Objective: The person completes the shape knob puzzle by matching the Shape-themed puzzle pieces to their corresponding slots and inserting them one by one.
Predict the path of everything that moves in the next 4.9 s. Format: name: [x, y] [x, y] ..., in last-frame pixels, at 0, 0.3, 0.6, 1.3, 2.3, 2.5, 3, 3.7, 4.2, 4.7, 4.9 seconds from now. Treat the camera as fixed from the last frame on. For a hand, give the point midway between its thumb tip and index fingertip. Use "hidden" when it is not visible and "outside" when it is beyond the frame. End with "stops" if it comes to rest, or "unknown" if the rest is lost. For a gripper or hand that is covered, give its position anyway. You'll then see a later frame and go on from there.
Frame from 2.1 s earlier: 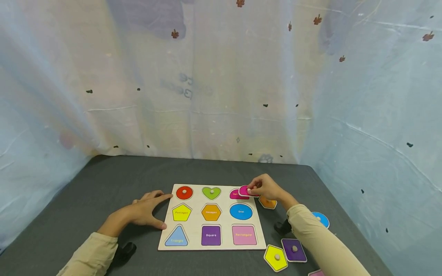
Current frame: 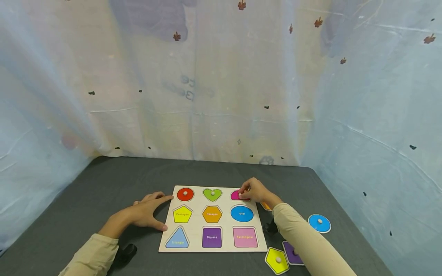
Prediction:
right hand: [237, 197] [237, 197] [237, 197] [237, 195] [248, 200] [250, 202] [256, 211] [261, 222] [265, 234] [272, 250] [274, 256]

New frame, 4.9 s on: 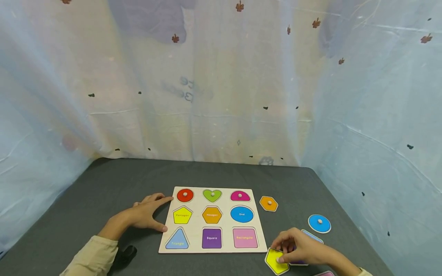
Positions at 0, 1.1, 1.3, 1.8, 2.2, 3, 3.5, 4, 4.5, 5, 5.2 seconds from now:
yellow pentagon puzzle piece: [277, 261] [277, 261] [277, 260] [271, 250] [262, 244] [244, 233] [233, 225] [225, 217] [217, 212] [209, 209] [206, 209]
right hand: [273, 256] [274, 263] [275, 262] [268, 252] [259, 247] [242, 235] [230, 228] [222, 221] [214, 214] [206, 211] [204, 211]

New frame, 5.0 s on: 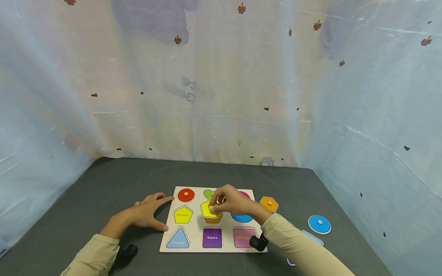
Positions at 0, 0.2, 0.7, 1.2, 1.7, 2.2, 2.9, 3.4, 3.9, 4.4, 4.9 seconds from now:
yellow pentagon puzzle piece: [210, 209] [207, 209] [198, 208] [192, 205] [187, 205] [185, 205] [182, 207] [182, 213] stops
right hand: [207, 211] [204, 211] [195, 210] [190, 207] [185, 207] [182, 207] [179, 209] [178, 213] stops

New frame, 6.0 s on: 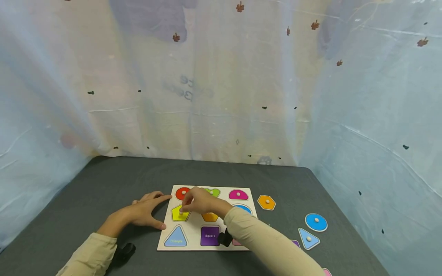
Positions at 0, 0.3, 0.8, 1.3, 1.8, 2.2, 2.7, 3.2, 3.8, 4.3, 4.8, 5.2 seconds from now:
right hand: [178, 212] [181, 210] [189, 210] [202, 210] [217, 210] [229, 209] [240, 207] [252, 201] [260, 198] [263, 199] stops

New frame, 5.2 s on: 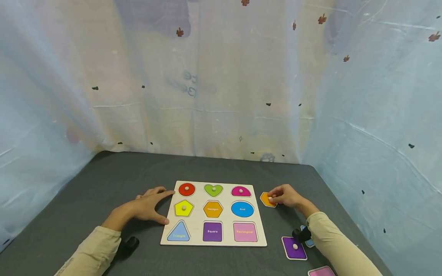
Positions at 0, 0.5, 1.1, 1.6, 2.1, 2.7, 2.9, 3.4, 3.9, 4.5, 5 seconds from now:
orange hexagon puzzle piece: [269, 199] [270, 199] [270, 196] [266, 194] [263, 194] [256, 196] [254, 197] [248, 198] [241, 200] [233, 201] [224, 203]
right hand: [266, 200] [266, 200] [267, 196] [264, 194] [260, 195] [254, 197] [252, 197] [246, 199] [238, 200] [230, 202] [220, 205]

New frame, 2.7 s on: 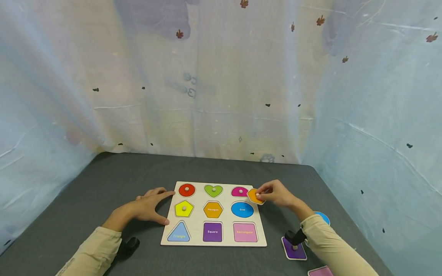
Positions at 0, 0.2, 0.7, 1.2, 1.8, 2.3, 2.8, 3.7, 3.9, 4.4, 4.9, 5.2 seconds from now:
orange hexagon puzzle piece: [256, 196] [254, 197] [248, 198] [241, 200] [233, 201] [224, 203] [216, 205] [213, 208] stops
right hand: [254, 197] [252, 198] [245, 199] [238, 201] [230, 202] [220, 205] [213, 206] [209, 209] stops

